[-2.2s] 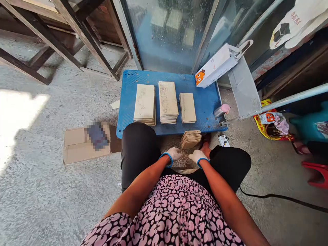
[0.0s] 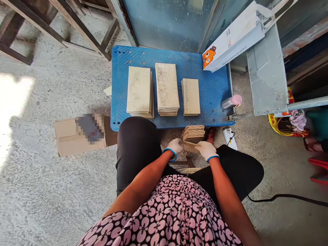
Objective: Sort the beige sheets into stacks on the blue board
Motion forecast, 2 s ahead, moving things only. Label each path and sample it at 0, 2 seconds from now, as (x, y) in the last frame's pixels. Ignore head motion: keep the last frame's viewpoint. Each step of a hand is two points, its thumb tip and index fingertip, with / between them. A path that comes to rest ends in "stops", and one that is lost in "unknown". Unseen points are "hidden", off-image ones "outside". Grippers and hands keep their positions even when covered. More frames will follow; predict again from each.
small beige sheet: (191, 147) (195, 96)
left hand: (181, 150)/(182, 144) (198, 125)/(198, 123)
right hand: (196, 148)/(196, 148) (186, 101)/(202, 93)

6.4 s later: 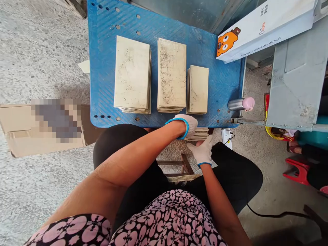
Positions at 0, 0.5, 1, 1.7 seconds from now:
small beige sheet: hidden hidden (208, 144) (214, 125)
left hand: (191, 137)/(190, 131) (190, 132)/(191, 128) (189, 145)/(191, 140) (207, 129)/(201, 133)
right hand: (189, 143)/(212, 135) (186, 138)/(207, 133) (200, 144)/(224, 136) (208, 134)/(232, 125)

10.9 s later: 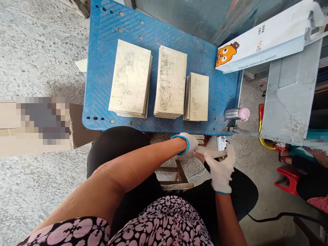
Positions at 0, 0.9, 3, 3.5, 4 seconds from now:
small beige sheet: (209, 152) (208, 105) (197, 96) stops
left hand: (191, 154)/(192, 150) (205, 105)/(203, 106) unknown

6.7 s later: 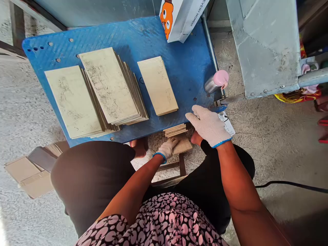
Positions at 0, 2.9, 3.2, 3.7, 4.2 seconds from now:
small beige sheet: (181, 145) (158, 85) (157, 85) (154, 85) (152, 85)
right hand: (188, 114)/(192, 119) (149, 90)/(169, 68) (149, 90)/(169, 68) (149, 80)/(166, 65) (175, 135)/(197, 123)

